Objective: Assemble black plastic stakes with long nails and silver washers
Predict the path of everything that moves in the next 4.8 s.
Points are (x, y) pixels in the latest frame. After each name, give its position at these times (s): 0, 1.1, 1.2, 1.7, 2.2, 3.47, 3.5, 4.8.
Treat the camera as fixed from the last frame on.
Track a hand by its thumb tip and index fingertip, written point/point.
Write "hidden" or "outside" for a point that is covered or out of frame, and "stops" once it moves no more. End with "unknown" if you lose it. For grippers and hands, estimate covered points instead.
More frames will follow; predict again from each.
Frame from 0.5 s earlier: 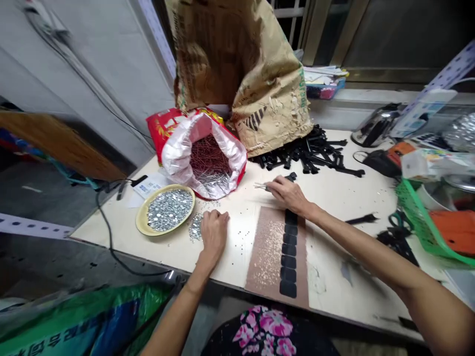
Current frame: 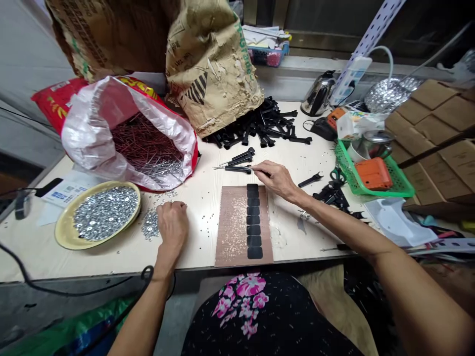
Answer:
black plastic stake with nail: (266, 173) (273, 202) (273, 202) (275, 202) (274, 206) stops
small silver washer: hidden (236, 199) (236, 198) (240, 201) (242, 200) stops
left hand: (184, 206)/(185, 207) (236, 199)/(234, 202) (237, 199)/(236, 200) (241, 200)/(241, 202) stops
right hand: (258, 173)/(249, 170) (263, 201)/(251, 195) (261, 202)/(250, 197) (260, 204)/(249, 199) (256, 205)/(248, 202) (261, 206)/(254, 202) (260, 206)/(254, 202) (257, 203)/(255, 204)

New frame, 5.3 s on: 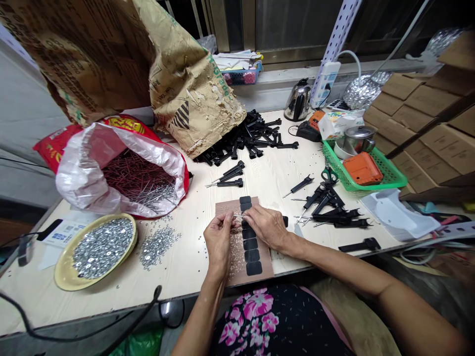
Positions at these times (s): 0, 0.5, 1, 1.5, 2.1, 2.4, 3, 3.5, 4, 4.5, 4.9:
black plastic stake with nail: (269, 220) (269, 216) (266, 219) (267, 218) (267, 218) (267, 220) (279, 205) (276, 195) (280, 218) stops
right hand: (246, 217)/(246, 215) (249, 216)/(248, 216) (248, 217)/(249, 221) (248, 216)/(247, 215) (247, 216)/(247, 216) (247, 217)/(246, 216) (257, 206)/(258, 206) (255, 198)/(257, 197) (261, 224)/(264, 229) stops

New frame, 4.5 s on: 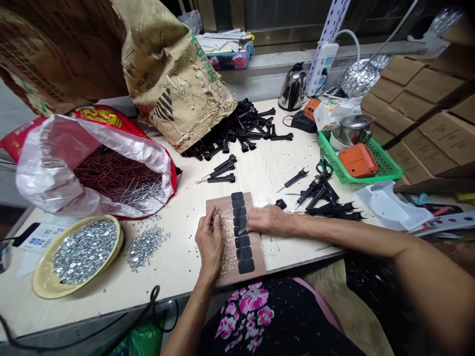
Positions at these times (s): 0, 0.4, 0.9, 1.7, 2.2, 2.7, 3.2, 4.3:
black plastic stake with nail: (221, 179) (221, 179) (214, 183) (230, 181) (230, 187) (203, 224) (204, 222) (217, 218)
small silver washer: hidden hidden hidden hidden (154, 241) (157, 231) hidden (178, 226)
left hand: (219, 218)/(216, 207) (219, 218)/(216, 207) (209, 224)/(211, 213) (162, 244)/(168, 242) (156, 242)/(161, 240) (156, 230)/(158, 232) unknown
right hand: (250, 225)/(255, 226) (252, 225)/(257, 225) (223, 184)/(227, 184) (217, 186)/(216, 185) (216, 192)/(210, 189) (176, 230)/(173, 229) (178, 228)/(176, 228) (193, 223)/(193, 223)

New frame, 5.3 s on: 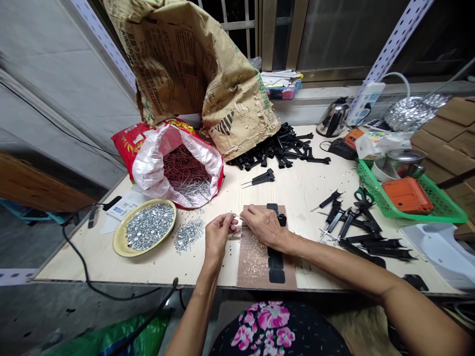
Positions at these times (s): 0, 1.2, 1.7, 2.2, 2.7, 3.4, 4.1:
black plastic stake with nail: (266, 220) (303, 201) (310, 230) (307, 209) (308, 233) hidden hidden
black plastic stake with nail: (263, 180) (263, 180) (263, 180) (263, 180) (263, 180) (262, 183) (270, 189)
left hand: (234, 215)/(236, 216) (261, 230)/(257, 214) (262, 229)/(258, 214) (262, 228)/(259, 214) (262, 230)/(259, 215) (221, 235)/(221, 227) (237, 215)/(239, 216)
right hand: (244, 218)/(245, 219) (283, 204)/(283, 204) (292, 232)/(292, 236) (290, 226)/(290, 232) (291, 241)/(293, 244) (252, 188)/(252, 186) (255, 188)/(252, 187)

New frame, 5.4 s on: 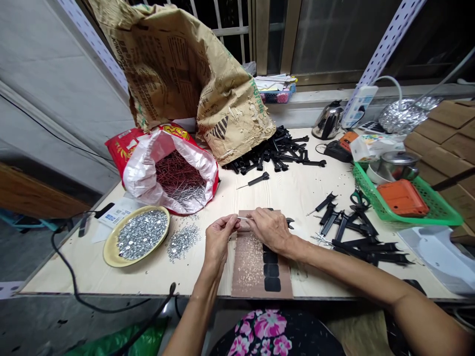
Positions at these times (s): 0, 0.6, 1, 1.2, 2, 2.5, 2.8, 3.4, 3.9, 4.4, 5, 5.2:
black plastic stake with nail: (270, 222) (274, 229) (302, 219) (300, 212) (305, 227) (306, 241) (309, 242) hidden hidden hidden hidden hidden
black plastic stake with nail: (258, 180) (258, 180) (258, 180) (258, 180) (258, 180) (258, 180) (258, 180) (259, 183) (268, 190) (248, 230) stops
small silver washer: hidden hidden hidden hidden hidden hidden hidden hidden hidden (198, 234) (211, 231) (213, 231)
left hand: (238, 218)/(238, 217) (246, 223)/(246, 224) (259, 227)/(254, 218) (255, 227)/(251, 218) (253, 226)/(251, 218) (252, 227)/(250, 219) (250, 227)/(250, 219) (212, 238)/(214, 230) (204, 238)/(208, 237) (199, 234)/(201, 232) (210, 230)/(211, 229) (212, 230)/(214, 228)
right hand: (250, 219)/(252, 219) (254, 226)/(254, 226) (284, 219)/(279, 218) (282, 213)/(279, 213) (285, 232)/(284, 238) (283, 247)/(285, 251) (294, 248)/(298, 253) (246, 188)/(246, 188) (254, 189)/(252, 189) (225, 233)/(221, 232) stops

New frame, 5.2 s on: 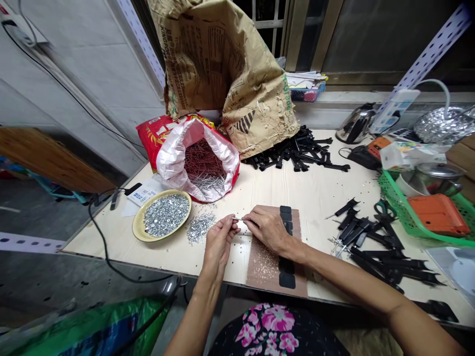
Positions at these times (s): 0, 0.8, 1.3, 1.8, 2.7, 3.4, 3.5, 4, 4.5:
black plastic stake with nail: (268, 223) (270, 222) (270, 224) (275, 227) (283, 225) (282, 230) (282, 229) (283, 235) (293, 232)
small silver washer: (235, 219) (238, 216) (240, 220) (245, 223) (246, 224) (251, 227) (252, 229) (253, 232) (263, 224)
left hand: (235, 217)/(235, 216) (238, 216)/(236, 215) (240, 219)/(238, 218) (244, 221)/(243, 222) (249, 224)/(246, 224) (252, 227)/(249, 228) (253, 228)/(249, 229) (255, 230)/(250, 232) (265, 223)/(261, 226)
right hand: (247, 222)/(243, 222) (250, 220)/(247, 220) (251, 223)/(251, 224) (255, 225)/(254, 227) (260, 223)/(259, 222) (260, 228)/(261, 230) (261, 230)/(261, 231) (263, 232)/(260, 234) (273, 227)/(271, 227)

